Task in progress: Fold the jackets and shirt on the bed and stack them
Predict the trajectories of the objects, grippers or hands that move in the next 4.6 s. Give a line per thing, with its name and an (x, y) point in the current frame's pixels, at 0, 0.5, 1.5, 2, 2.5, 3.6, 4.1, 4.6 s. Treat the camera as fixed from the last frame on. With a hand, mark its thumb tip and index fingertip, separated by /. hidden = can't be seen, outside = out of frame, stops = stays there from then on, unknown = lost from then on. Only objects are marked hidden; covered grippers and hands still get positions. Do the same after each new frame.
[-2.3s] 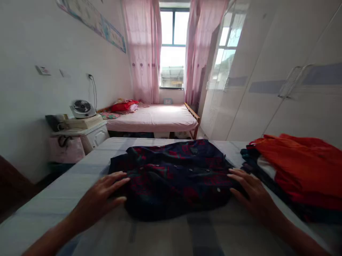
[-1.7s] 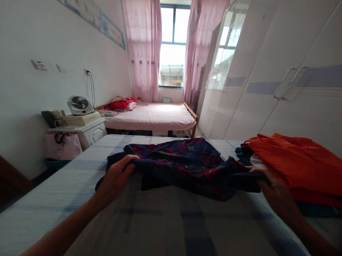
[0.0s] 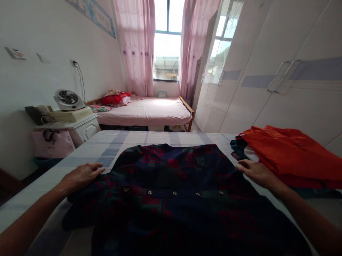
dark navy jacket with red and green pattern: (174, 199) (172, 194) (175, 186) (175, 185) (174, 193) (174, 187) (178, 113) (175, 165)
left hand: (105, 167)/(103, 169) (130, 164)/(126, 167) (118, 162)/(119, 164) unknown
right hand: (237, 164)/(237, 164) (226, 159)/(227, 161) (227, 160)/(226, 160) (222, 161)/(217, 156) (225, 156)/(228, 158) (237, 145)/(232, 137) (246, 90)/(249, 84) (241, 176)/(235, 171)

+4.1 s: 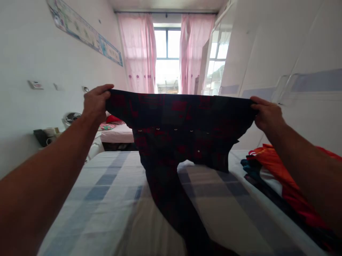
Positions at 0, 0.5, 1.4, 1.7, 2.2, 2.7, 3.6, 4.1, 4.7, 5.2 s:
dark navy jacket with red and green pattern: (179, 135) (178, 198) (174, 207) (173, 208) (176, 202) (178, 203) (164, 205) (163, 201) (170, 206) (175, 207)
left hand: (113, 95)/(108, 88) (102, 225)/(111, 210) (94, 252)/(103, 228) (118, 216)/(119, 203) (124, 185)/(125, 182) (136, 206)/(141, 194) (150, 240)/(161, 236) (154, 244)/(165, 226) (152, 241)/(156, 233) (128, 236)/(138, 220)
right hand: (250, 107)/(252, 101) (265, 215)/(255, 204) (269, 215)/(260, 204) (252, 205)/(243, 194) (231, 197)/(230, 197) (227, 209)/(221, 205) (164, 158)/(167, 159) unknown

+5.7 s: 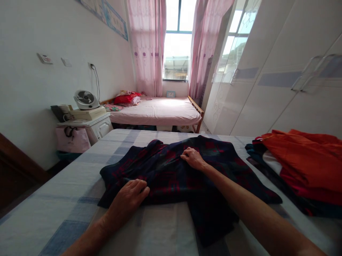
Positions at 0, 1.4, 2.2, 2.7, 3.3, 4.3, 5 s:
dark navy jacket with red and green pattern: (179, 176) (186, 175) (178, 167) (174, 170) (173, 170) (173, 166) (181, 174)
left hand: (144, 192)/(149, 192) (158, 171)/(160, 169) (180, 179)/(181, 181) (180, 182)/(180, 184) (181, 183)/(180, 184) (181, 184)/(184, 181) (146, 157)/(145, 153)
right hand: (181, 155)/(183, 159) (221, 167)/(217, 167) (198, 137)/(197, 142) (190, 153)/(187, 151) (181, 144)/(180, 145) (186, 127)/(182, 124) (249, 167)/(254, 161)

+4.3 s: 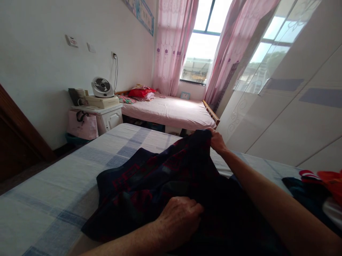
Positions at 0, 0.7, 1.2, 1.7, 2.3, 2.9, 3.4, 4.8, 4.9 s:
dark navy jacket with red and green pattern: (184, 186) (195, 200) (187, 197) (179, 221) (189, 225) (192, 217) (181, 220) (191, 225) (194, 226)
left hand: (195, 219)/(200, 216) (155, 171)/(154, 163) (134, 176)/(124, 170) (93, 193)/(90, 190) (169, 155)/(160, 152) (157, 143)/(154, 144) (131, 171)/(123, 173) (126, 218)/(131, 193) (127, 218)/(131, 193)
right hand: (207, 137)/(202, 132) (299, 218)/(302, 208) (300, 239)/(292, 231) unknown

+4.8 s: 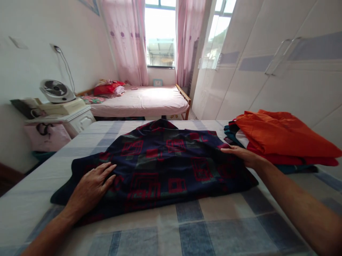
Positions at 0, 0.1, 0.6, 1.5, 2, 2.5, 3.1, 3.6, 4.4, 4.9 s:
dark navy jacket with red and green pattern: (163, 169) (165, 169) (165, 168) (166, 168) (167, 174) (167, 175) (157, 175) (159, 176) stops
left hand: (115, 178)/(116, 166) (115, 177)/(116, 166) (115, 175)/(117, 167) (134, 128)/(132, 130) (114, 160)/(117, 159) (119, 160)/(125, 158) (123, 161)/(127, 158) (124, 169)/(133, 157) (129, 155)/(133, 151) (141, 167)/(145, 159)
right hand: (221, 151)/(218, 150) (222, 149)/(220, 148) (221, 154)/(218, 152) (206, 126)/(204, 126) (223, 150)/(219, 150) (221, 150)/(213, 150) (175, 124)/(173, 123) (230, 176)/(231, 167) (209, 160)/(209, 147) (217, 165)/(211, 156)

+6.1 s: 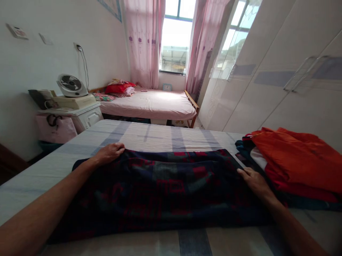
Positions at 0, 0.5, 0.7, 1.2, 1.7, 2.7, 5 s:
dark navy jacket with red and green pattern: (168, 191) (169, 191) (167, 193) (165, 189) (176, 190) (207, 183) (256, 228)
left hand: (125, 148)/(123, 153) (120, 174)/(127, 171) (94, 172)/(96, 161) (72, 186)/(70, 193) (94, 187)/(96, 184) (192, 150)/(189, 143) unknown
right hand: (239, 168)/(238, 172) (239, 172)/(243, 173) (235, 171)/(237, 158) (194, 188)/(191, 173) (195, 187)/(193, 170) (261, 166)/(257, 162) unknown

